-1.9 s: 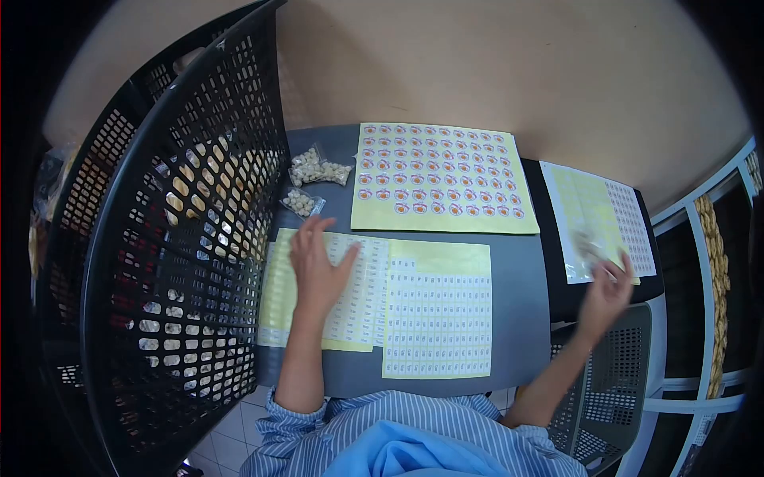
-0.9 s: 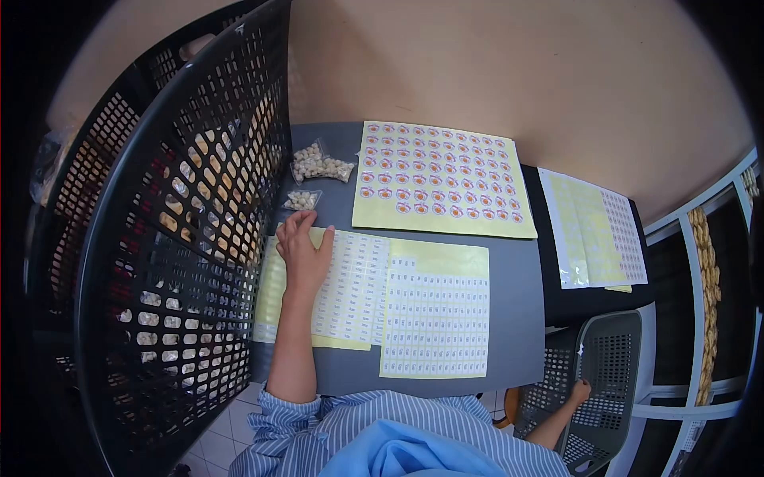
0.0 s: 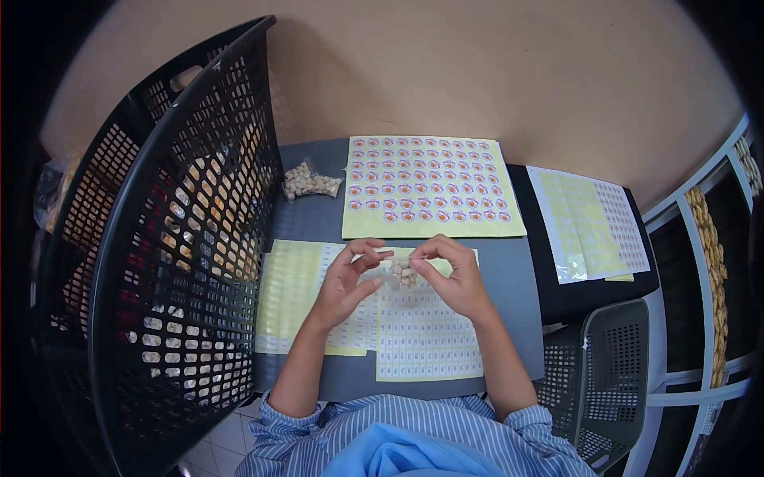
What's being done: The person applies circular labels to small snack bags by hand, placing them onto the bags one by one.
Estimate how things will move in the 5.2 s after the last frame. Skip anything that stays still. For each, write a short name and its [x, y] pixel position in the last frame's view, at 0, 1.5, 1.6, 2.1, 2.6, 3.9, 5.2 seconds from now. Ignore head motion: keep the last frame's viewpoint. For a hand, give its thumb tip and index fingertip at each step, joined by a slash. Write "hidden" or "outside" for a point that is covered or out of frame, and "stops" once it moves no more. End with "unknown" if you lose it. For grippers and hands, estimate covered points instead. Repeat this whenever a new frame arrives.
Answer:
small clear bag of white snacks: [401, 271] [345, 282] [347, 282] [345, 287] [364, 282] [365, 280] [378, 265]
left hand: [379, 281]/[384, 256] [331, 236]/[357, 259] [333, 237]/[363, 262] [341, 246]/[362, 259] [396, 288]/[371, 280] [394, 286]/[373, 279] [388, 270]/[386, 254]
right hand: [414, 265]/[416, 261] [410, 280]/[414, 244] [411, 279]/[413, 245] [414, 275]/[410, 250] [406, 275]/[404, 256] [409, 270]/[409, 266] [406, 264]/[422, 234]

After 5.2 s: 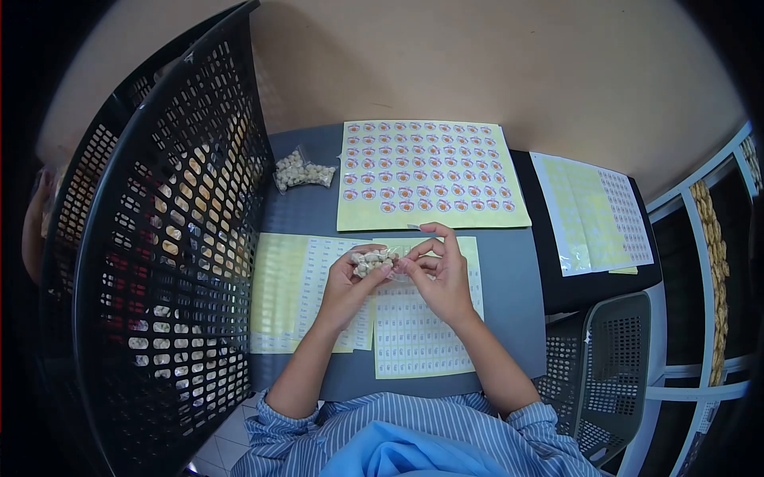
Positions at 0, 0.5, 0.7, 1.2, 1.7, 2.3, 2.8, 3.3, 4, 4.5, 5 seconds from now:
small clear bag of white snacks: [375, 261] [380, 267] [380, 270] [374, 271] [410, 251] hidden hidden hidden hidden hidden hidden
small clear bag of white snacks: [319, 175] [319, 175] [319, 175] [319, 175] [319, 175] [319, 175] [319, 175] [339, 206] [379, 270] [390, 275] [393, 282]
left hand: [385, 266]/[383, 249] [390, 270]/[389, 256] [393, 273]/[393, 260] [396, 281]/[389, 256] [402, 290]/[368, 228] [371, 264]/[344, 219] [310, 236]/[295, 219] [314, 228]/[314, 220] [379, 267]/[380, 262] [372, 265]/[375, 260] [383, 271]/[384, 265]
right hand: [405, 260]/[421, 228] [412, 269]/[414, 267] [411, 272]/[413, 270] [403, 272]/[406, 266] [440, 256]/[455, 219] [593, 359]/[601, 358] [343, 193]/[344, 167] [337, 225]/[340, 202] [391, 266]/[391, 262] [401, 262]/[404, 260] [398, 269]/[400, 265]

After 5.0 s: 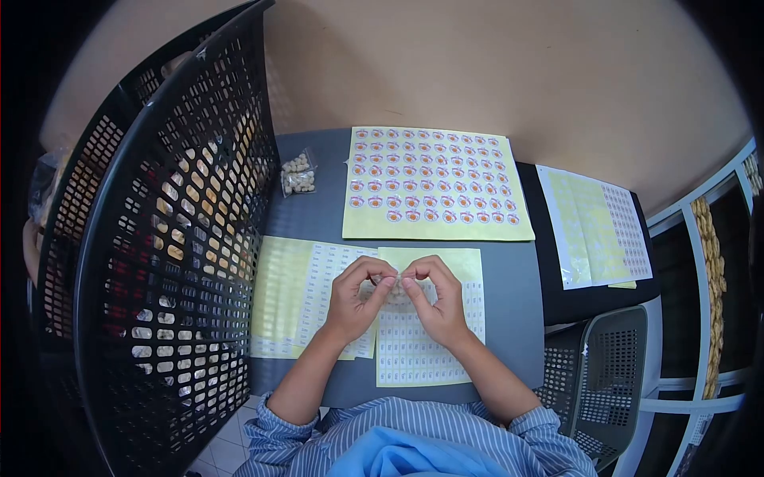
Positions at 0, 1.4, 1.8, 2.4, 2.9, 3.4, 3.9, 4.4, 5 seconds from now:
small clear bag of white snacks: [398, 292] [347, 292] [344, 303] [359, 306] [363, 305] [361, 302] [365, 291] [386, 273] [382, 276]
left hand: [389, 282]/[391, 275] [348, 257]/[357, 274] [346, 252]/[355, 290] [362, 258]/[392, 282] [363, 256]/[371, 285] [358, 254]/[369, 284] [359, 268]/[369, 259] [392, 277]/[385, 254] [388, 273]/[386, 262]
right hand: [406, 281]/[408, 277] [409, 284]/[409, 254] [405, 285]/[409, 252] [406, 278]/[405, 266] [405, 274]/[405, 266] [403, 275]/[407, 271] [406, 273]/[415, 238] [408, 270]/[424, 240] [413, 277]/[416, 275]

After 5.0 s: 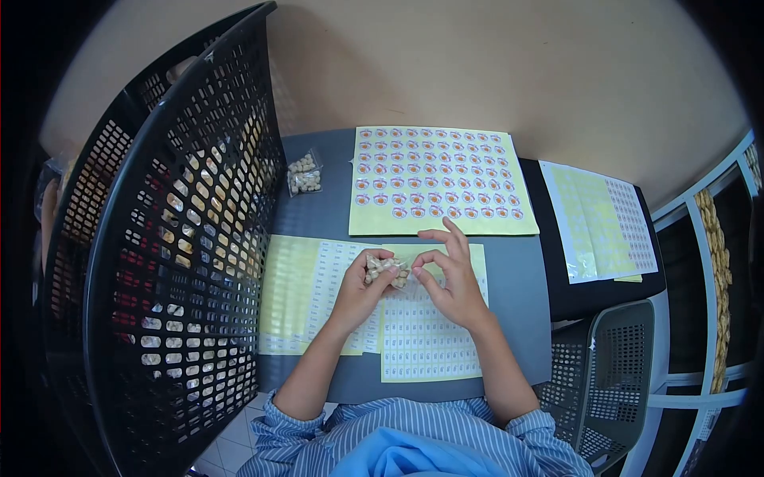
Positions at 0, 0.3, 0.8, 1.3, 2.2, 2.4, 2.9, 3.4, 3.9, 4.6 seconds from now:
small clear bag of white snacks: [304, 182] [304, 182] [304, 182] [304, 182] [304, 182] [304, 182] [301, 181] [322, 220] [387, 273] [398, 277]
left hand: [393, 267]/[392, 257] [396, 270]/[394, 259] [406, 281]/[391, 258] [410, 285]/[395, 261] [322, 243]/[314, 230] [312, 241]/[306, 229] [300, 235]/[294, 230] [315, 235]/[312, 225] [388, 271]/[385, 266] [387, 274]/[391, 271]
right hand: [419, 270]/[421, 268] [414, 275]/[417, 274] [409, 275]/[413, 263] [408, 274]/[419, 239] [596, 366]/[599, 364] [625, 292]/[635, 285] [313, 197]/[306, 176] [323, 240]/[328, 213] [397, 277]/[403, 260] [409, 275]/[409, 270]

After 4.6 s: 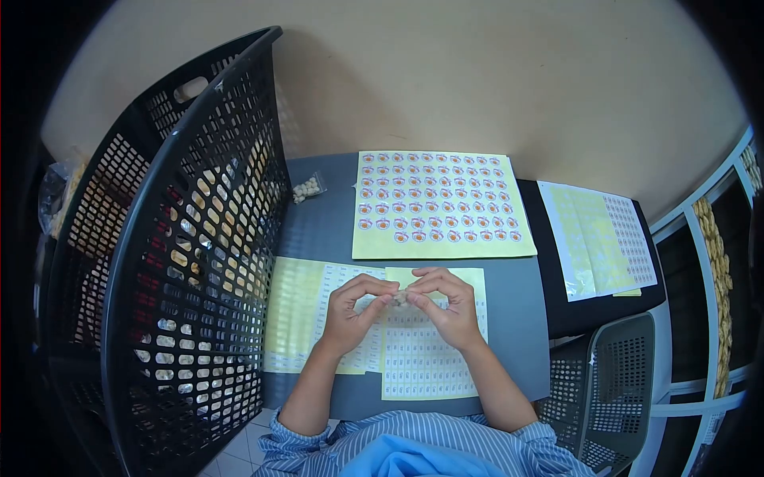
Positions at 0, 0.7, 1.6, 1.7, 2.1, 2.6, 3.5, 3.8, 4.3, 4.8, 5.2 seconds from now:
small clear bag of white snacks: [400, 301] [398, 305] [350, 296] [350, 295] [352, 294] [358, 296] [361, 299] [362, 299] [361, 295] [389, 307] [389, 288]
left hand: [390, 298]/[393, 295] [393, 296]/[395, 292] [344, 269]/[359, 282] [345, 269]/[360, 282] [347, 269]/[362, 279] [354, 271]/[367, 282] [358, 273]/[370, 285] [358, 275]/[371, 285] [357, 273]/[369, 277] [404, 316]/[400, 286] [390, 295]/[387, 271]
right hand: [410, 299]/[410, 294] [405, 299]/[404, 294] [407, 308]/[409, 268] [405, 307]/[407, 269] [402, 309]/[405, 269] [400, 306]/[402, 272] [403, 296]/[401, 289] [401, 296]/[400, 290] [405, 299]/[404, 293] [406, 297]/[423, 249] [415, 289]/[431, 254]

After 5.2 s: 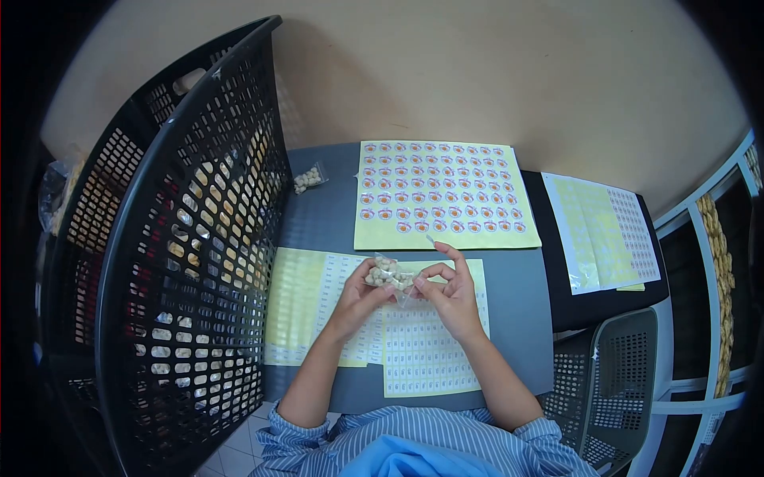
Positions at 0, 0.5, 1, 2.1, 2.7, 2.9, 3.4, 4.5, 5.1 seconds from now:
small clear bag of white snacks: [392, 279] [386, 275] [391, 279] [389, 280] [604, 359] hidden hidden hidden hidden
small clear bag of white snacks: [309, 179] [309, 179] [309, 179] [309, 179] [309, 179] [309, 179] [309, 179] [362, 260] [391, 287]
left hand: [392, 286]/[389, 262] [398, 286]/[393, 262] [402, 287]/[397, 266] [406, 300]/[397, 267] [337, 259]/[327, 238] [326, 254]/[319, 240] [317, 250]/[311, 241] [367, 269]/[350, 241] [393, 286]/[391, 276]
right hand: [418, 280]/[434, 245] [426, 277]/[433, 255] [420, 289]/[423, 286] [416, 288]/[428, 252] [617, 358]/[623, 352] [596, 369]/[600, 365] [461, 167]/[459, 144] [369, 248]/[359, 241] [401, 280]/[400, 275]

